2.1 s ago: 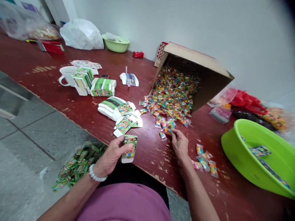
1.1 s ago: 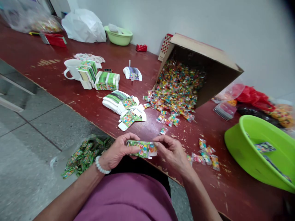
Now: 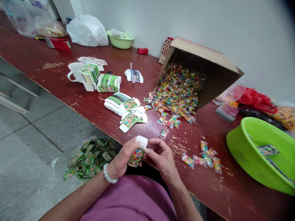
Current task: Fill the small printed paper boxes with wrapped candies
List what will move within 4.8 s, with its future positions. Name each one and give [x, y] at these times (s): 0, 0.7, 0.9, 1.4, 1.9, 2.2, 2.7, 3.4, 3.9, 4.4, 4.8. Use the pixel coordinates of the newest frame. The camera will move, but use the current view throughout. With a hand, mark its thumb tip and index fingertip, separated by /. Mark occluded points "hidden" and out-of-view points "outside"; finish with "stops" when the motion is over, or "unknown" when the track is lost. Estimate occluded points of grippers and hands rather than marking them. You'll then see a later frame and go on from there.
small green printed paper box: [136, 155] [136, 157] [136, 157] [132, 156] [124, 157] hidden hidden hidden hidden hidden hidden
small green printed paper box: [130, 120] [130, 120] [130, 120] [130, 120] [130, 120] [130, 120] [129, 121] [125, 139] [127, 141] [133, 146] [134, 157]
left hand: [142, 142]/[145, 143] [141, 143]/[147, 142] [137, 138]/[149, 142] [138, 142]/[144, 141] [132, 140]/[136, 140] [108, 144]/[107, 137] [124, 128]/[122, 120] [119, 142]/[134, 144] [124, 147]/[133, 153] [135, 152]/[140, 157] [141, 167]/[145, 164]
right hand: [146, 150]/[149, 143] [144, 150]/[144, 151] [143, 149]/[142, 151] [132, 163]/[135, 147] [121, 170]/[128, 144] [149, 137]/[150, 129] [141, 133]/[142, 126] [132, 135]/[130, 130] [132, 135]/[131, 132] [139, 144]/[138, 139] [141, 154]/[141, 153]

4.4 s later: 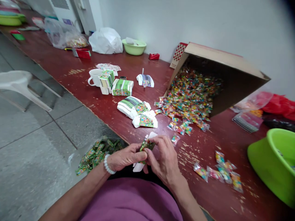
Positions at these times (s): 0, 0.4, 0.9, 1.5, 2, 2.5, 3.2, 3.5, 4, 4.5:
small green printed paper box: [146, 149] [146, 160] [144, 156] [148, 151] [149, 157] [149, 163] [146, 159] [144, 159] [146, 161] [144, 162]
left hand: [148, 156]/[151, 162] [153, 172]/[156, 169] [154, 161]/[153, 164] [156, 159]/[153, 149] [153, 152]/[150, 143] [152, 152]/[150, 153] [149, 142]/[153, 145] [148, 143]/[153, 145] [149, 144]/[155, 145] [145, 140]/[155, 143]
right hand: [151, 148]/[150, 143] [153, 158]/[153, 157] [154, 150]/[157, 138] [155, 146]/[155, 151] [157, 148]/[156, 146] [156, 149]/[159, 140] [155, 148]/[161, 143] [153, 150]/[153, 153] [155, 151]/[153, 152] [151, 150]/[150, 152]

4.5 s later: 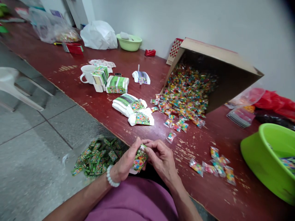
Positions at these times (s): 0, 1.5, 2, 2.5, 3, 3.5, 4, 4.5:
small green printed paper box: [139, 160] [137, 164] [137, 164] [139, 159] [121, 169] [125, 157] [141, 159] [136, 157]
clear-wrapped colorful candy: [171, 136] [171, 136] [171, 136] [171, 136] [171, 135] [165, 140] [152, 149] hidden
left hand: [140, 138]/[151, 141] [142, 143]/[152, 154] [141, 146]/[150, 147] [146, 148]/[148, 142] [123, 167]/[127, 157] [128, 159]/[132, 152] [146, 165]/[152, 155] [139, 139]/[146, 148]
right hand: [147, 149]/[145, 150] [147, 151]/[144, 152] [147, 156]/[143, 158] [161, 148]/[160, 140] [169, 138]/[173, 132] [171, 137]/[172, 139] [157, 146]/[158, 149] [155, 151]/[155, 147]

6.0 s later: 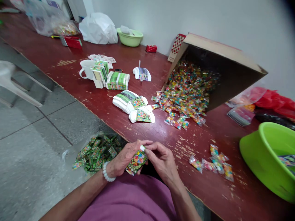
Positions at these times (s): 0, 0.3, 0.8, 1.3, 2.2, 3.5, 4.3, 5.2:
small green printed paper box: [137, 161] [136, 162] [139, 158] [105, 144] hidden hidden hidden hidden
small green printed paper box: [142, 116] [142, 116] [142, 116] [142, 116] [143, 115] [144, 165] [143, 163] [142, 161]
left hand: [143, 140]/[153, 144] [145, 142]/[151, 145] [140, 140]/[149, 139] [111, 145]/[113, 137] [138, 122]/[137, 114] [145, 177]/[156, 171] [144, 169]/[154, 172] [145, 153]/[155, 170]
right hand: [147, 150]/[145, 154] [139, 160]/[141, 153] [137, 163]/[141, 142] [144, 145]/[149, 132] [147, 121]/[154, 118] [153, 148]/[150, 143] [150, 158]/[150, 153] [153, 155]/[151, 148]

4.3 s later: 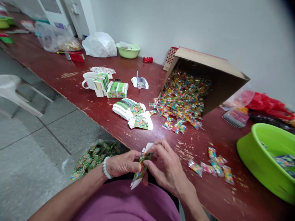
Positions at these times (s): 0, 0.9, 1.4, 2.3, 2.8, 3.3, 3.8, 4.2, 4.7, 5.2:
small green printed paper box: [142, 165] [140, 163] [141, 167] [140, 165] [141, 161] [144, 156] [150, 155] [150, 161] [145, 162] [142, 167]
left hand: [142, 170]/[152, 175] [143, 155]/[153, 172] [147, 168]/[155, 175] [146, 166]/[149, 171] [149, 168]/[151, 170] [154, 155]/[153, 158] [150, 158]/[146, 139] [150, 155]/[150, 150] [147, 150]/[149, 151] [147, 155]/[146, 146]
right hand: [148, 161]/[148, 156] [151, 158]/[149, 151] [154, 161]/[155, 164] [149, 158]/[153, 162] [152, 169]/[151, 153] [153, 151]/[152, 152] [157, 148]/[159, 141] [157, 150]/[154, 148] [155, 149]/[154, 149] [151, 155]/[152, 155]

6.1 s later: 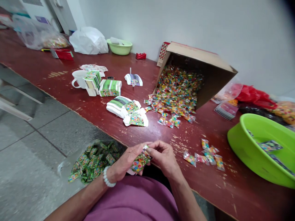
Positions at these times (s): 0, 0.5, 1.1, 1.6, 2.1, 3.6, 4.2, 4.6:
small green printed paper box: [140, 161] [139, 162] [136, 161] [125, 165] [112, 171] [144, 153] [139, 156] [139, 157]
clear-wrapped colorful candy: [177, 123] [177, 123] [177, 123] [176, 122] [177, 132] [151, 149] hidden hidden
left hand: [144, 146]/[152, 144] [144, 145]/[150, 144] [140, 145]/[146, 145] [131, 155]/[129, 154] [115, 171]/[117, 168] [151, 159]/[152, 154] [142, 140]/[150, 141] [145, 144]/[147, 139]
right hand: [147, 148]/[149, 152] [148, 150]/[147, 154] [143, 153]/[140, 156] [174, 124]/[176, 119] [181, 129]/[182, 129] [158, 148]/[158, 148] [155, 149]/[154, 148] [147, 151]/[149, 152]

